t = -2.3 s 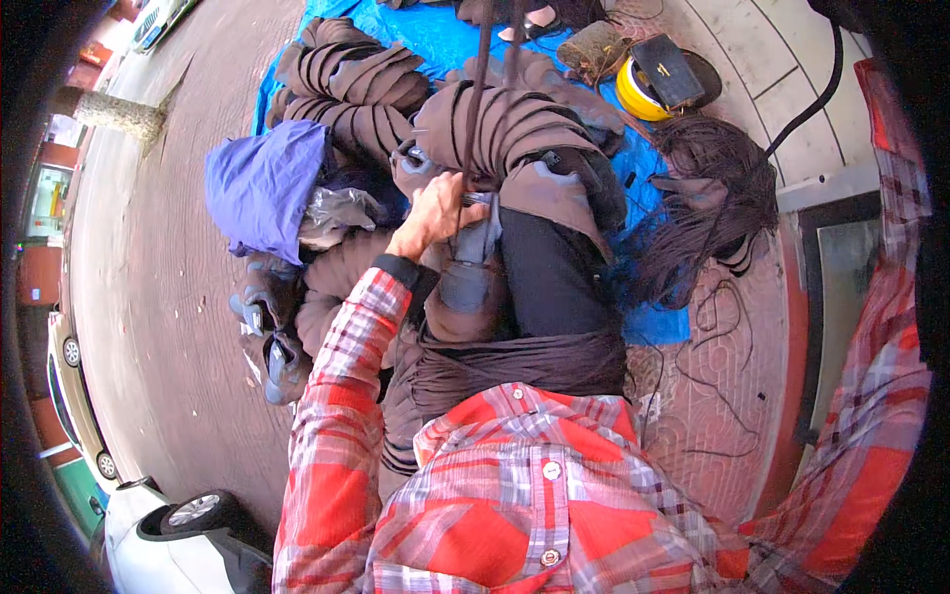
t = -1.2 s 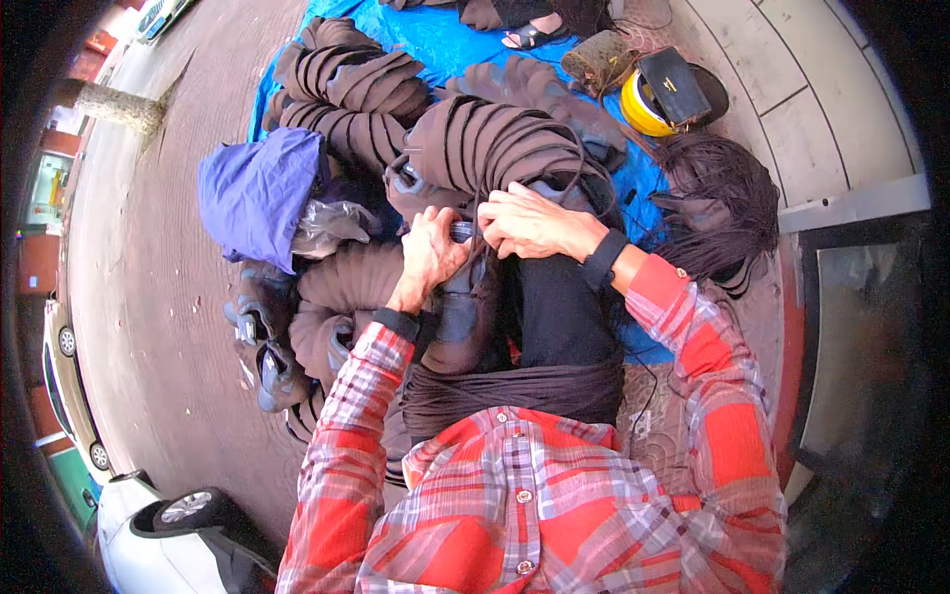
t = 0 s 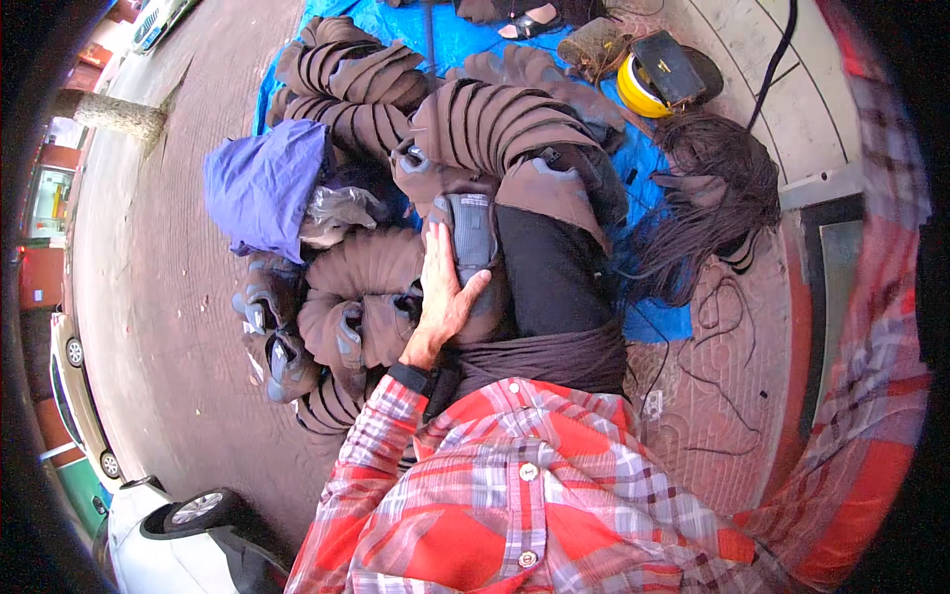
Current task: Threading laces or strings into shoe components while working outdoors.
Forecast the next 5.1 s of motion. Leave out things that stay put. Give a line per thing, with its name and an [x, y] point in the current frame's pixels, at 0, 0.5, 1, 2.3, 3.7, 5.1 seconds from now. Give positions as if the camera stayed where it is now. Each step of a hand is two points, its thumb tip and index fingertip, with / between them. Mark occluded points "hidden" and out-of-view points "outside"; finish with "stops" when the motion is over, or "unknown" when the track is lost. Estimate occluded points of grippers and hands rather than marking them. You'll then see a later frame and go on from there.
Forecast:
brown shoe upper with blue-grey mesh toe and tongue: [472, 264] [466, 331] [466, 331] [459, 275] stops
dark brown shoelace: hidden hidden [571, 275] [500, 246] [293, 164] [447, 238]
left hand: [484, 273]/[440, 225] [527, 249]/[518, 240] [365, 271]/[372, 277] [480, 239]/[483, 234] [172, 135]/[180, 128] [445, 232]/[438, 251]

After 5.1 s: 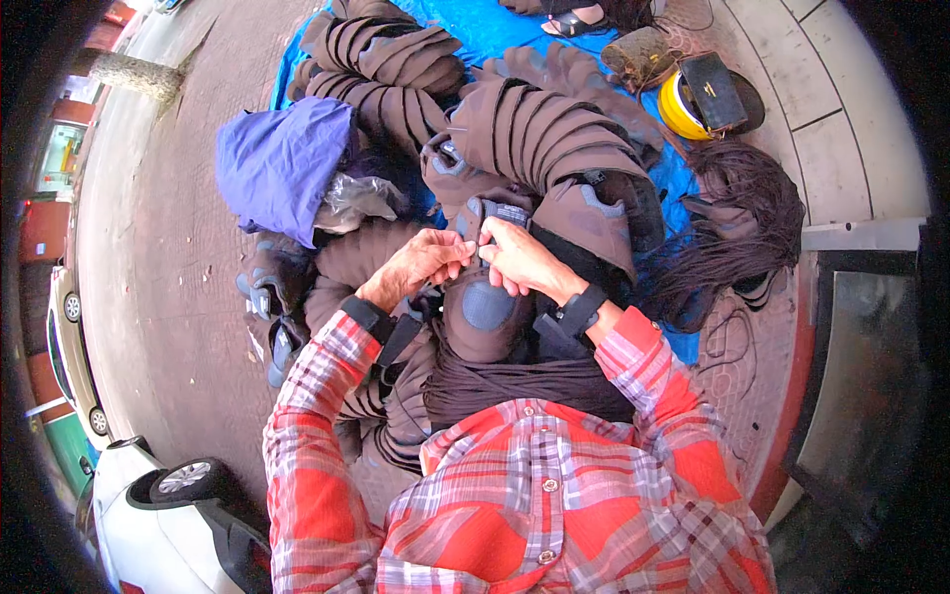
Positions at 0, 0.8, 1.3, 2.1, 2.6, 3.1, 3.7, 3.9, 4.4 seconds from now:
dark brown shoelace: [475, 252] [506, 242] [609, 258] [516, 260] [522, 255] [524, 256] [483, 247] [495, 247] [491, 243]
left hand: [474, 246]/[464, 264] [432, 261]/[442, 252] [519, 240]/[507, 226] [512, 234]/[510, 237] [512, 245]/[518, 235] [511, 231]/[516, 222] [459, 224]/[463, 229] [462, 227]/[464, 231] [372, 197]/[371, 197]
right hand: [483, 249]/[482, 247] [709, 193]/[700, 184] [799, 268]/[794, 264] [535, 256]/[537, 263] [541, 257]/[541, 256] [537, 256]/[539, 252] [513, 251]/[517, 242] [533, 247]/[535, 231] [545, 274]/[550, 255]

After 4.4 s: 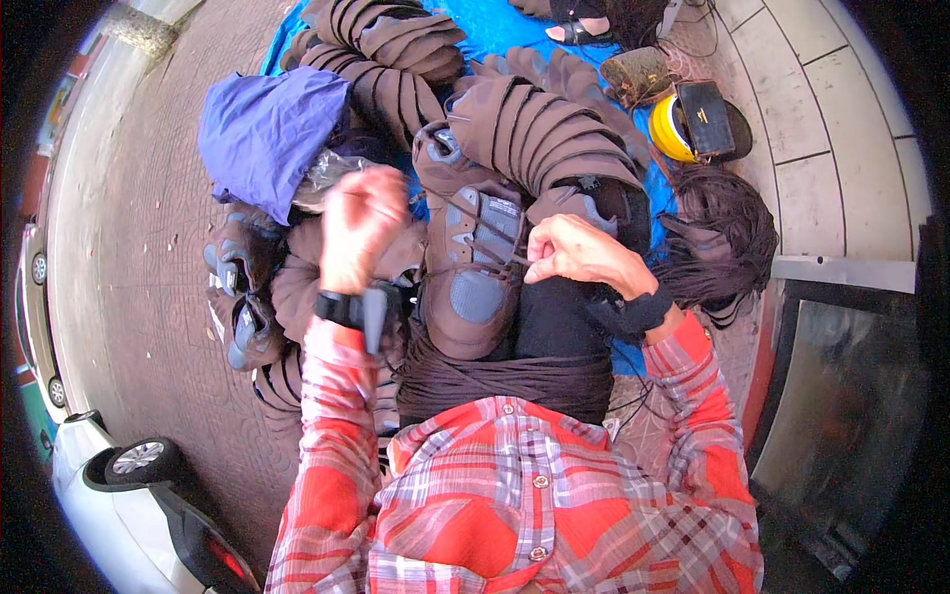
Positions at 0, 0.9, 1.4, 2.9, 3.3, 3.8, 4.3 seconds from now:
dark brown shoelace: [482, 238] [510, 255] [494, 244] [531, 200] [484, 259] [483, 245] [472, 240]
left hand: [364, 176]/[363, 176] [487, 205]/[486, 201] [489, 209]/[505, 198] [472, 208]/[491, 201] [483, 241]/[474, 256] [448, 238]/[457, 203] [447, 216]/[435, 228]
right hand: [532, 274]/[538, 256] [747, 39]/[726, 29] [522, 236]/[519, 226] [473, 233]/[476, 223] [381, 372]/[383, 360] [510, 244]/[507, 237] [501, 233]/[505, 241]

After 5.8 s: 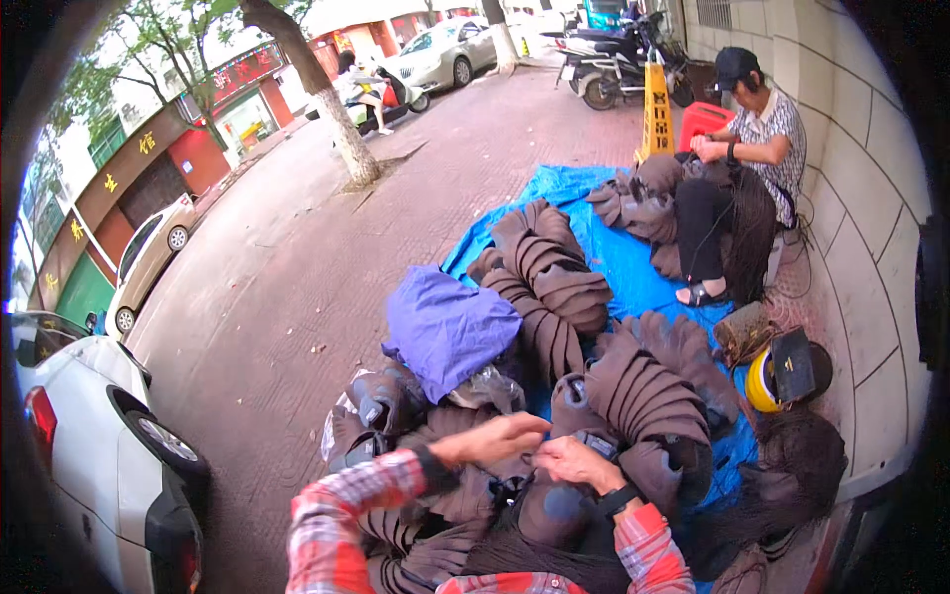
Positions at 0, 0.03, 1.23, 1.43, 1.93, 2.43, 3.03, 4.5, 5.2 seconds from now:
brown shoe upper with blue-grey mesh toe and tongue: [555, 505] [555, 504] [566, 477] [562, 487] [565, 474] [567, 476] [563, 488] [570, 477] [570, 477]
dark brown shoelace: [537, 460] [536, 459] [572, 446] [523, 433] [489, 457] [572, 456] [567, 463] [587, 432] [575, 470]
left hand: [509, 437]/[529, 427] [531, 437]/[546, 439] [543, 441]/[543, 437] [483, 427]/[487, 429] [480, 412]/[478, 409] [555, 444]/[551, 448] [562, 448]/[558, 447] [547, 422]/[553, 412] [536, 456]/[535, 453]
right hand: [542, 460]/[545, 468] [538, 457]/[541, 465] [595, 454]/[601, 449] [560, 446]/[559, 451] [508, 480]/[518, 489] [585, 450]/[581, 453] [581, 456]/[578, 448] [657, 402]/[656, 405] [632, 458]/[626, 456]

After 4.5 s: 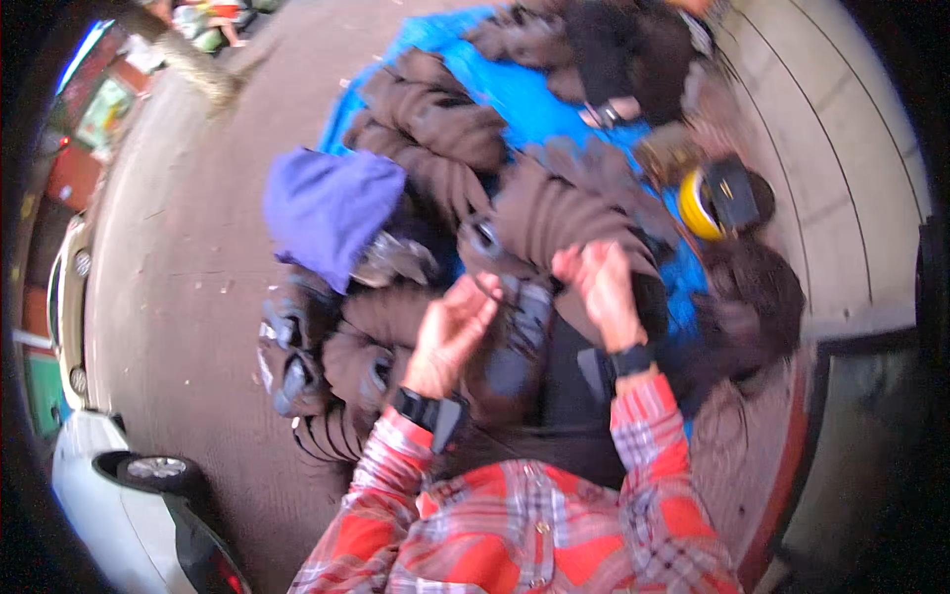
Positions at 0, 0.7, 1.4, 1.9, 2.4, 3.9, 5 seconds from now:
brown shoe upper with blue-grey mesh toe and tongue: [512, 349] [512, 349] [503, 370] [505, 361] [506, 363] [501, 346] [505, 358]
dark brown shoelace: [517, 297] [515, 346] [476, 335] [508, 331] [494, 344] [350, 373] [506, 341]
left hand: [466, 296]/[471, 281] [465, 340]/[464, 335] [452, 332]/[455, 327] [474, 282]/[475, 279] [448, 330]/[457, 320] [305, 283]/[301, 288] [490, 338]/[479, 336]
right hand: [593, 248]/[593, 252] [578, 321]/[571, 318] [497, 344]/[498, 352] [540, 360]/[543, 361] [534, 364]/[541, 360] [415, 445]/[423, 440] [525, 352]/[511, 336]

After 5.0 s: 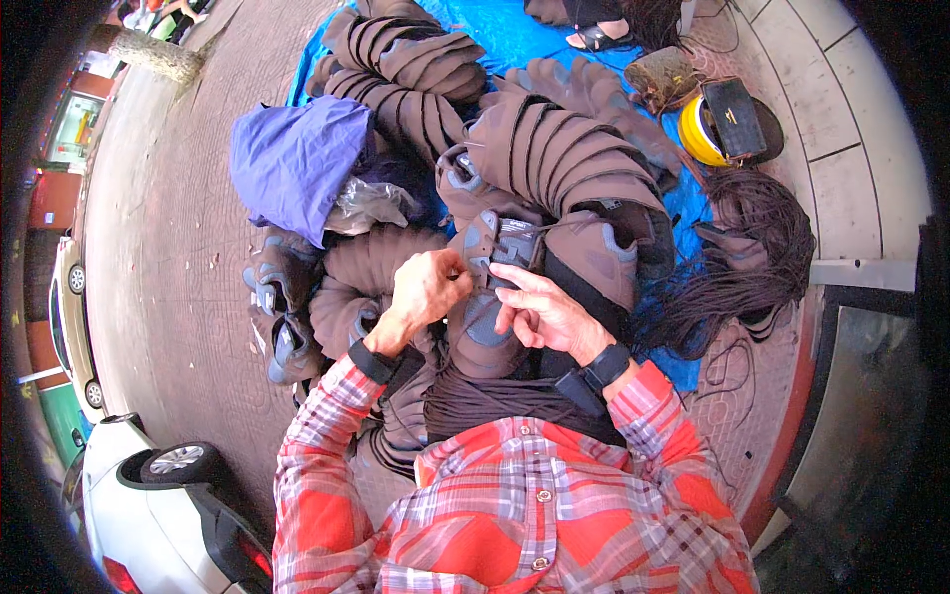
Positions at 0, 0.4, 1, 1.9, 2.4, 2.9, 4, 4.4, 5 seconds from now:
dark brown shoelace: [487, 279] [482, 278] [491, 278] [553, 256] [563, 286] [525, 280] [510, 286] [516, 283] [523, 284]
left hand: [470, 277]/[458, 275] [472, 277]/[465, 288] [479, 281]/[476, 288] [475, 282]/[475, 273] [477, 288]/[490, 269] [470, 290]/[486, 271] [478, 312]/[478, 298] [486, 286]/[499, 259] [458, 280]/[486, 264]
right hand: [507, 292]/[493, 273] [500, 296]/[488, 276] [498, 282]/[497, 277] [669, 232]/[660, 225] [786, 283]/[781, 272] [558, 274]/[557, 269] [524, 272]/[527, 266] [543, 267]/[545, 263] [552, 287]/[550, 288]

